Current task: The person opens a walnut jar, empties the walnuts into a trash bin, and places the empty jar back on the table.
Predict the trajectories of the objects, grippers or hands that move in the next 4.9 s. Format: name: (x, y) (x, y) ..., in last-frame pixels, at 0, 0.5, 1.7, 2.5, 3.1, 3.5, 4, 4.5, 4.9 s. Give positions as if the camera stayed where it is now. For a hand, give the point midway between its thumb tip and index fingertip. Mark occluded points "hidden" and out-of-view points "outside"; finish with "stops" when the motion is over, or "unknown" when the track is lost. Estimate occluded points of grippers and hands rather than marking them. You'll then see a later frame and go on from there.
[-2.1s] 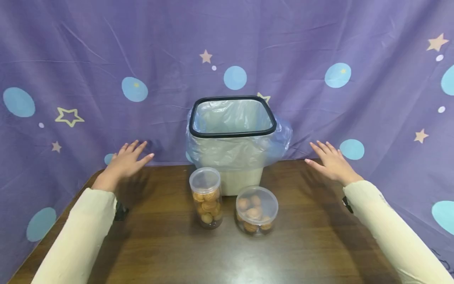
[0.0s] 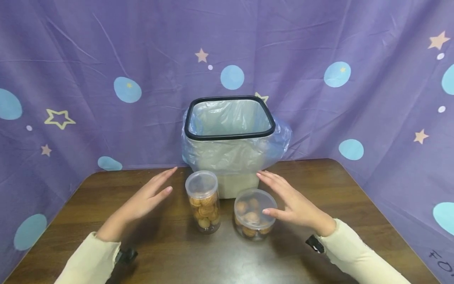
tall clear plastic jar of walnuts: (205, 209) (205, 209) (206, 208) (207, 215) (215, 215) (222, 214) (234, 208) (242, 205) (244, 203)
small clear screw-on jar lid: (201, 183) (201, 183) (200, 184) (202, 187) (208, 188) (211, 186) (215, 187) (220, 188) (221, 183)
left hand: (168, 178) (175, 182) (192, 182) (195, 188) (201, 188) (204, 186) (207, 187) (211, 189) (215, 182)
right hand: (255, 193) (234, 201) (204, 204) (200, 205) (206, 211) (215, 213) (229, 212) (238, 209) (239, 206)

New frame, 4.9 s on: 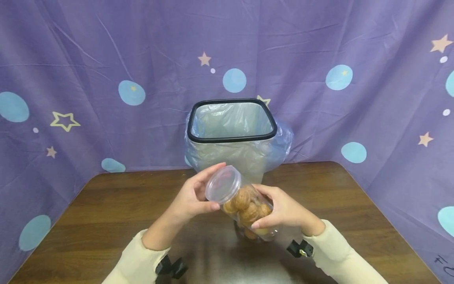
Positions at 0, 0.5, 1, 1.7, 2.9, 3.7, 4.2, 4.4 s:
tall clear plastic jar of walnuts: (246, 205) (246, 203) (244, 202) (240, 201) stops
small clear screw-on jar lid: (223, 185) (222, 181) (220, 181) (217, 178) (215, 176) (215, 180) (215, 177) (214, 176)
left hand: (218, 183) (219, 180) (217, 179) (215, 177) (215, 173) (218, 177) (217, 174) (216, 173)

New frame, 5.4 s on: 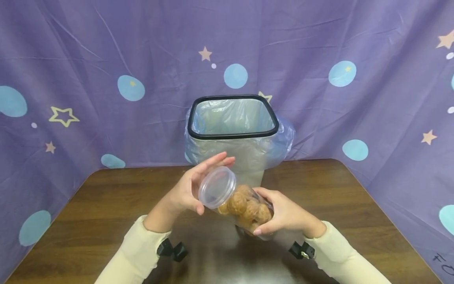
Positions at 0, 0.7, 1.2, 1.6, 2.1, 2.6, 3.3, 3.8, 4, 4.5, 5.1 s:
tall clear plastic jar of walnuts: (243, 204) (243, 204) (246, 199) (247, 199) (246, 196) (246, 198) (245, 208) (246, 206) (246, 205) stops
left hand: (210, 180) (215, 184) (218, 181) (219, 182) (216, 180) (211, 184) (214, 191) (217, 189) (217, 189) (216, 183) (213, 186)
right hand: (244, 214) (246, 214) (249, 207) (251, 204) (248, 201) (250, 204) (247, 214) (247, 211) (248, 210) (249, 205) (251, 208)

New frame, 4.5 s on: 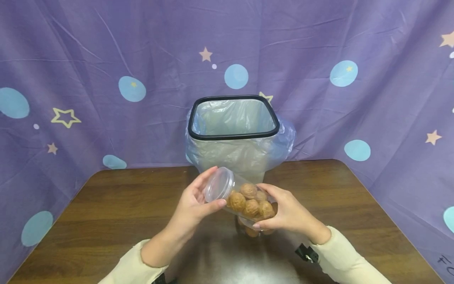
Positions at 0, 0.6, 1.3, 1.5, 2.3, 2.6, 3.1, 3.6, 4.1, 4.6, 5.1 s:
tall clear plastic jar of walnuts: (245, 200) (248, 203) (247, 211) (247, 211) (247, 207) (247, 202) (248, 199) (248, 199) (249, 205) (246, 215) (247, 216)
small clear screw-on jar lid: (219, 185) (221, 188) (220, 198) (220, 198) (220, 194) (220, 187) (222, 183) (222, 183) (222, 192) (217, 205) (218, 207)
left hand: (216, 184) (212, 187) (214, 194) (215, 194) (216, 192) (216, 187) (217, 183) (217, 183) (209, 188) (209, 198) (213, 204)
right hand: (249, 206) (251, 209) (251, 215) (251, 216) (252, 211) (252, 208) unknown

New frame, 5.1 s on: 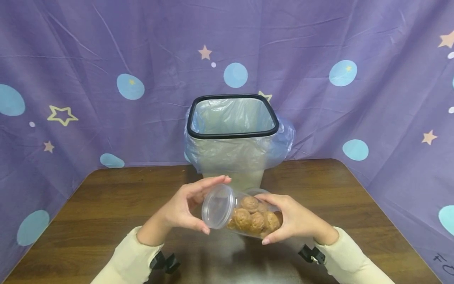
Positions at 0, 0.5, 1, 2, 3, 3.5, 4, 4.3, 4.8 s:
tall clear plastic jar of walnuts: (246, 215) (247, 209) (247, 203) (247, 209) (246, 213) (245, 205) (244, 198) (243, 197) (245, 201)
small clear screw-on jar lid: (218, 207) (220, 197) (219, 190) (219, 197) (216, 202) (217, 194) (215, 186) stops
left hand: (212, 204) (214, 194) (214, 186) (208, 192) (211, 200) (211, 191) (212, 184) (211, 183) (201, 185)
right hand: (252, 219) (251, 215) (252, 209) (253, 213) (251, 218) (251, 210) (250, 204) (249, 203) (252, 207)

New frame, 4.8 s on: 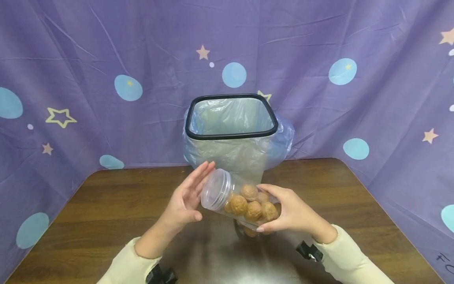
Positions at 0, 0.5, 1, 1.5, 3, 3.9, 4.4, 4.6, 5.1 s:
tall clear plastic jar of walnuts: (244, 202) (242, 215) (242, 216) (244, 211) (244, 221) (244, 207) (245, 203) (247, 204) (245, 216)
small clear screw-on jar lid: (216, 189) (210, 208) (211, 209) (215, 202) (213, 214) (215, 194) (216, 190) (218, 191) (213, 205)
left hand: (199, 187) (200, 204) (204, 207) (211, 198) (207, 212) (213, 190) (207, 185) (204, 186) (205, 202)
right hand: (251, 208) (249, 220) (249, 220) (251, 216) (251, 224) (251, 212) (252, 210) (253, 211) (252, 220)

